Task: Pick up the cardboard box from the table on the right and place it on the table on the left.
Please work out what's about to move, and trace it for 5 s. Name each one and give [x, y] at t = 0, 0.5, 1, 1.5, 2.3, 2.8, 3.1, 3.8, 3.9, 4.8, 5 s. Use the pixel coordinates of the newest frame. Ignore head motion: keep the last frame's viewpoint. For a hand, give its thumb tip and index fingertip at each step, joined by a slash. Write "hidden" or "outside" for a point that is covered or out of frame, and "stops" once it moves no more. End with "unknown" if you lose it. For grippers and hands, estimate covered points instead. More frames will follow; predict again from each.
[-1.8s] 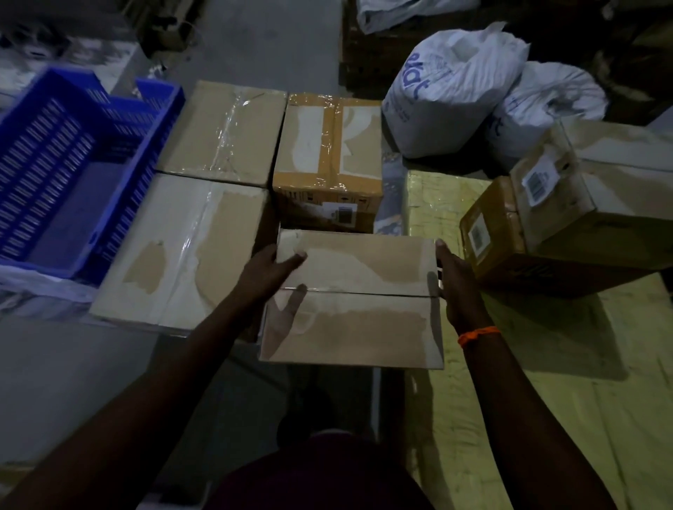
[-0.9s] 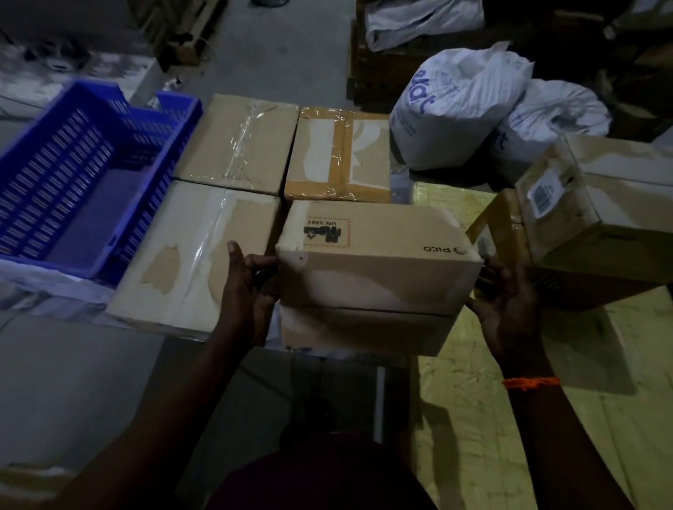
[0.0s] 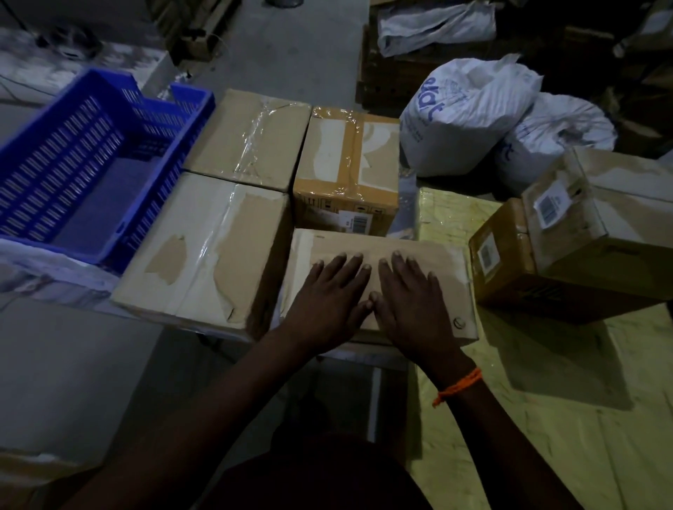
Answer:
cardboard box with peeled patches: [379, 287] [381, 286] [379, 288] [381, 289] [366, 294] [364, 294] [365, 293] [365, 294] [365, 293] [368, 276] [360, 295]
left hand: [370, 301]/[363, 269] [348, 331]/[344, 289] [345, 323]/[342, 290] [310, 259]/[301, 250] [303, 333]/[287, 312] [359, 301]/[345, 264] [357, 306]/[347, 271] [336, 350]/[332, 312] [335, 349]/[326, 307] [338, 304]/[313, 263] [336, 277]/[309, 211]
right hand: [377, 292]/[384, 264] [391, 321]/[394, 297] [407, 310]/[407, 296] [455, 270]/[460, 261] [426, 330]/[446, 319] [382, 283]/[391, 259] [378, 292]/[390, 267] [388, 343]/[396, 315] [401, 338]/[417, 308] [410, 264]/[412, 239] [412, 281]/[401, 260]

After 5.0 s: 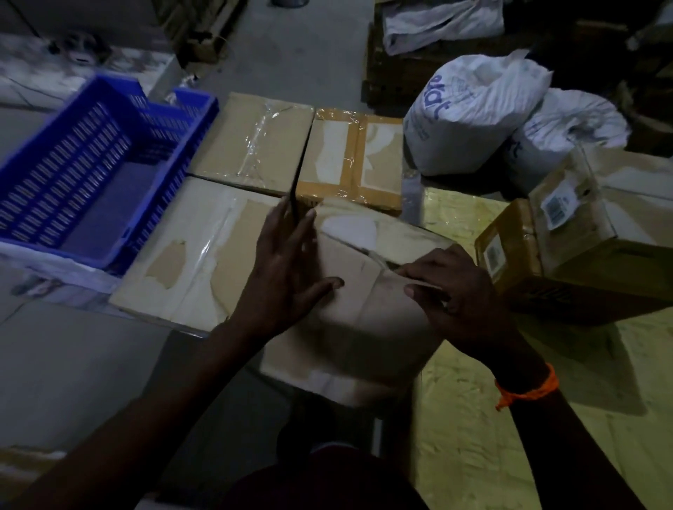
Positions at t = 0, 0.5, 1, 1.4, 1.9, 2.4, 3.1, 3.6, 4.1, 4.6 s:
cardboard box with peeled patches: [360, 300] [370, 246] [378, 269] [375, 272] [379, 274] [384, 277] [380, 328] [369, 340] [379, 338] [374, 285]
left hand: [336, 282]/[309, 216] [317, 290]/[314, 273] [364, 271]/[356, 233] [362, 273]/[357, 241] [341, 301]/[350, 272] [336, 265]/[318, 228] [306, 353]/[310, 327] [308, 334]/[296, 315] [332, 284]/[328, 269] [292, 268]/[299, 272]
right hand: [412, 286]/[402, 265] [408, 288]/[391, 285] [375, 268]/[394, 229] [380, 273]/[392, 238] [408, 301]/[401, 286] [452, 233]/[452, 228] [462, 393]/[466, 353] [429, 344]/[435, 333] [444, 292]/[447, 279] [474, 294]/[461, 294]

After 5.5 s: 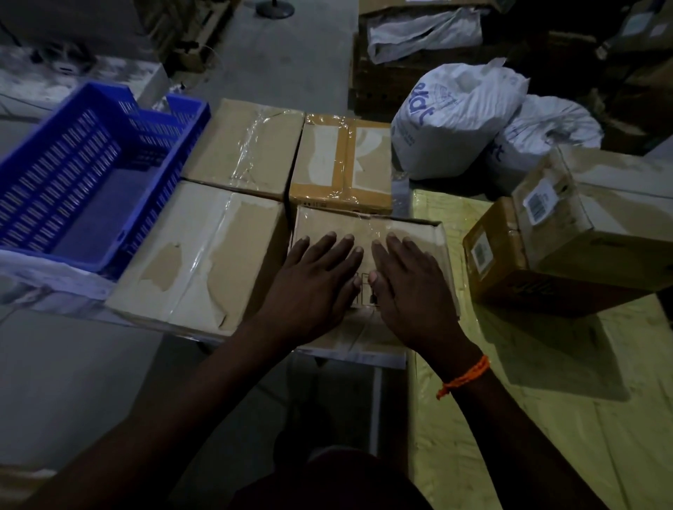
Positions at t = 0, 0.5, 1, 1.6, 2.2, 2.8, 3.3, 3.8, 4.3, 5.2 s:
cardboard box with peeled patches: [368, 276] [367, 277] [369, 276] [339, 290] [326, 278] [331, 274] [332, 273] [317, 254] stops
cardboard box with torn hole and barcode label: [597, 216] [597, 216] [597, 216] [597, 216] [597, 216] [597, 216] [597, 216] [662, 204] outside outside
left hand: [355, 281]/[354, 252] [331, 322]/[343, 286] [297, 321]/[285, 281] [296, 263]/[274, 227] [250, 364]/[242, 301] [244, 342]/[245, 306] [262, 335]/[255, 305] [420, 284]/[421, 264] [561, 216]/[558, 196] [511, 164]/[484, 150]
right hand: [376, 273]/[377, 243] [400, 328]/[399, 299] [410, 347]/[434, 302] [382, 280]/[399, 255] [345, 330]/[381, 277] [356, 352]/[377, 295] [352, 348]/[380, 300] [518, 224]/[556, 196] [598, 254]/[607, 240] [601, 245]/[622, 233]

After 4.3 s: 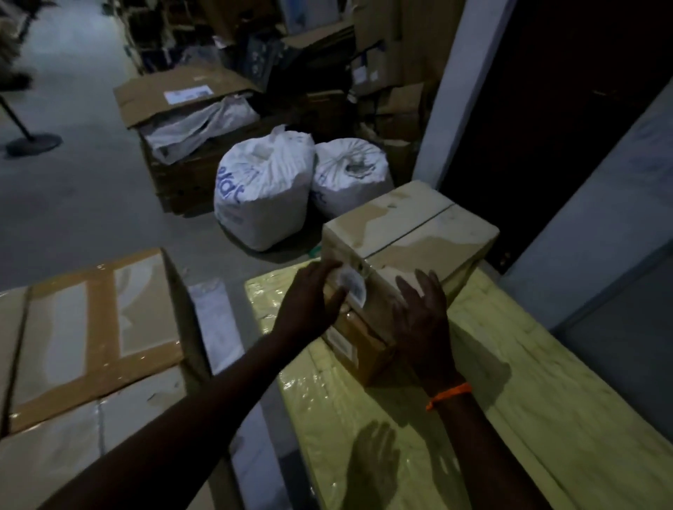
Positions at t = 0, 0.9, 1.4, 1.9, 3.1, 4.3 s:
left hand: [347, 288]/[337, 266] [238, 294]/[203, 289] outside outside unknown
right hand: [399, 301]/[400, 281] [372, 334]/[388, 303] outside/[65, 501] outside outside outside

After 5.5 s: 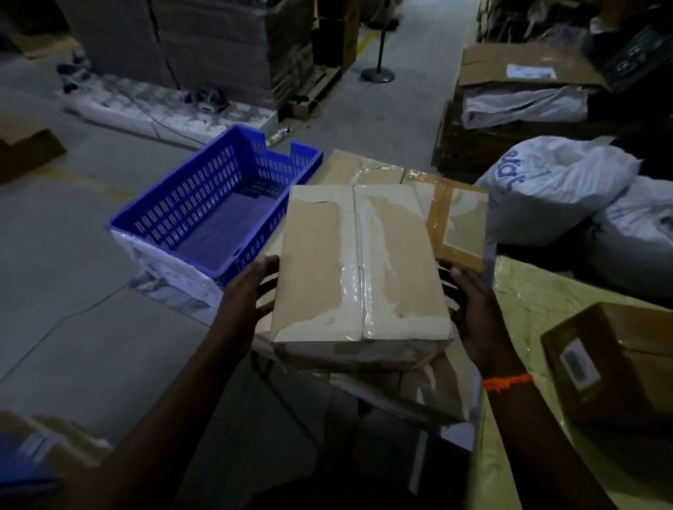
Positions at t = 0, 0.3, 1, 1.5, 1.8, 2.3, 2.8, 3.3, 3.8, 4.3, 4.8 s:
cardboard box with torn hole and barcode label: [361, 273] [361, 275] [376, 187] [383, 215] [367, 217] [319, 199] [320, 199] [364, 216] [355, 249] [367, 234] [358, 259]
left hand: [267, 260]/[280, 259] [300, 231]/[291, 228] [311, 234]/[285, 191] [295, 202]/[296, 200] [335, 193]/[337, 146] [281, 186]/[277, 144] [222, 159]/[228, 149] [232, 207]/[254, 214] [228, 239]/[244, 235] [268, 217]/[263, 187] [241, 298]/[248, 272]
right hand: [450, 271]/[435, 262] [414, 220]/[410, 220] [481, 191]/[461, 177] [478, 231]/[463, 219] [445, 256]/[438, 236] [403, 245]/[404, 226] [454, 226]/[419, 226] [510, 210]/[474, 202] [473, 236]/[459, 217] [455, 219]/[450, 194] [467, 285]/[461, 267]

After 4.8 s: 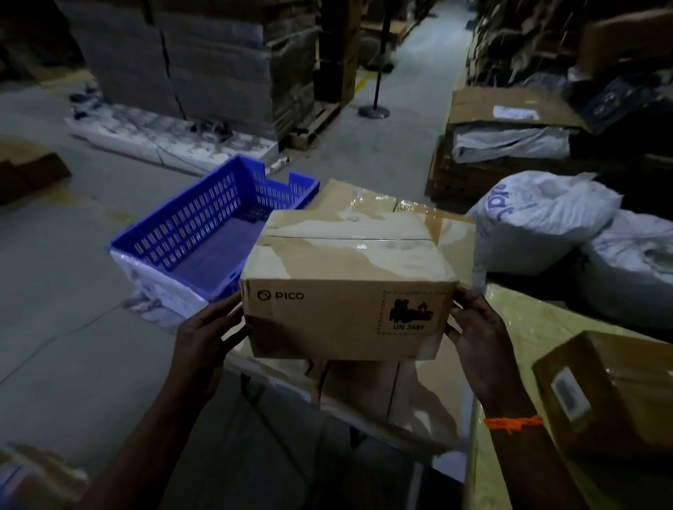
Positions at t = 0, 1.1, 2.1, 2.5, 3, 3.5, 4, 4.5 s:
cardboard box with torn hole and barcode label: [349, 284] [352, 270] [352, 274] [351, 275] [350, 288] [347, 285] [343, 274] [291, 264]
left hand: [235, 319]/[243, 294] [264, 213]/[266, 224] [227, 266]/[245, 262] [231, 265]/[244, 264] [238, 330]/[237, 300] [242, 320]/[243, 293] [239, 274]/[254, 270] [203, 261]/[212, 255]
right hand: [453, 311]/[447, 294] [460, 205]/[430, 221] [468, 278]/[453, 266] [462, 278]/[452, 275] [464, 302]/[458, 282] [454, 288]/[476, 269] [344, 296]/[358, 239] [351, 283]/[366, 229]

